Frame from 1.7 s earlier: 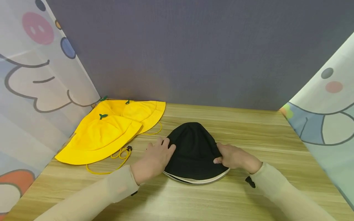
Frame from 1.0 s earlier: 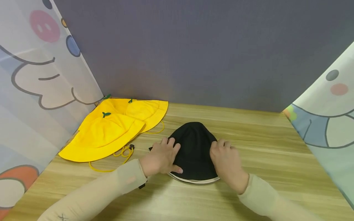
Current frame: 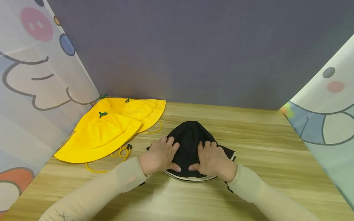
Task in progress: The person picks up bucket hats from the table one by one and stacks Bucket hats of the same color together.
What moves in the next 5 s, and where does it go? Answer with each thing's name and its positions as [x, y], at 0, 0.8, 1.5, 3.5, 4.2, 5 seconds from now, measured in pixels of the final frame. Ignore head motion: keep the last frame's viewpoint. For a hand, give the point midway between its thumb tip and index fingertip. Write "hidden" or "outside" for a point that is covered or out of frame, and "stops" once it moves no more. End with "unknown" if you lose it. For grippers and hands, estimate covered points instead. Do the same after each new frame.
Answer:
stack of black bucket hats: [191, 151] [198, 144] [214, 135] [254, 129] [256, 131] [256, 131]
left hand: [176, 162] [136, 133] [100, 125] [78, 138] [79, 138] [80, 135]
right hand: [195, 157] [205, 151] [220, 141] [263, 137] [239, 142] [192, 133]

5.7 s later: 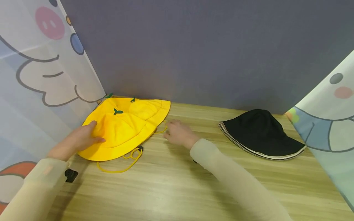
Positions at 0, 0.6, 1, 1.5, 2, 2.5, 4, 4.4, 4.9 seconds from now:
yellow bucket hat with green sprout: [117, 135] [119, 135] [121, 137] [134, 141] [150, 143] [166, 146] [195, 157] stops
left hand: [95, 133] [97, 132] [99, 133] [111, 132] [128, 135] [145, 137] [178, 155] [182, 164] [187, 162]
right hand: [163, 130] [147, 129] [147, 129] [154, 134] [173, 137] [191, 146] [219, 156] [207, 157] [203, 163]

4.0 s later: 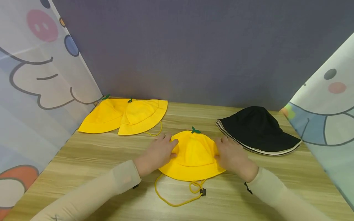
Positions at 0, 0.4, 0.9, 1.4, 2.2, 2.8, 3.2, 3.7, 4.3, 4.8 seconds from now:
yellow bucket hat with green sprout: [142, 115] [142, 115] [142, 115] [142, 115] [142, 115] [142, 115] [144, 118] [146, 123] [151, 126] [153, 128]
left hand: [176, 154] [180, 162] [185, 160] [183, 161] [145, 124] [125, 118] [123, 119] [125, 121] [134, 125] [135, 126]
right hand: [217, 153] [205, 155] [201, 161] [201, 162] [200, 162] [200, 162] [200, 162] [200, 162] [203, 163] [188, 136]

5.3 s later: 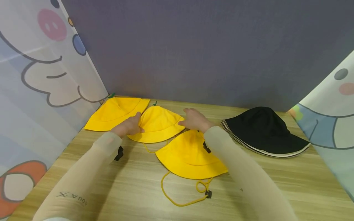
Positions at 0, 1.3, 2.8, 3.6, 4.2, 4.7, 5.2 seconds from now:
yellow bucket hat with green sprout: [158, 124] [159, 124] [188, 119] [200, 141] [198, 152] stops
left hand: [140, 124] [140, 123] [164, 113] [178, 132] [177, 143] [178, 149] [179, 148]
right hand: [180, 118] [176, 116] [213, 119] [228, 144] [225, 155] [224, 158] [224, 158]

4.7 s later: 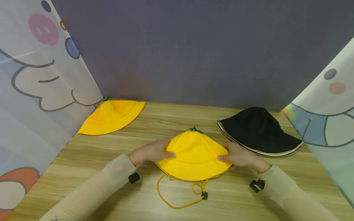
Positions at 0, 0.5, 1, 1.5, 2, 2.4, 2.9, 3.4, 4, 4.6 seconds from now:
left hand: [173, 151] [174, 150] [173, 151] [174, 151] [171, 151] [165, 148] [150, 134] [129, 121] [105, 114] [92, 121]
right hand: [220, 159] [220, 159] [217, 155] [207, 162] [207, 166] stops

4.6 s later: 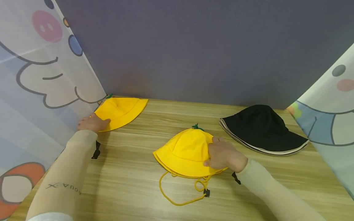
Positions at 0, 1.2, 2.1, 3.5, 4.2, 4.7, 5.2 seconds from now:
yellow bucket hat with green sprout: [117, 112] [123, 116] [140, 120] [150, 123] stops
left hand: [95, 118] [94, 119] [115, 122] [127, 122] stops
right hand: [208, 163] [208, 162] [208, 163] [187, 131] [177, 118] [171, 121] [174, 118]

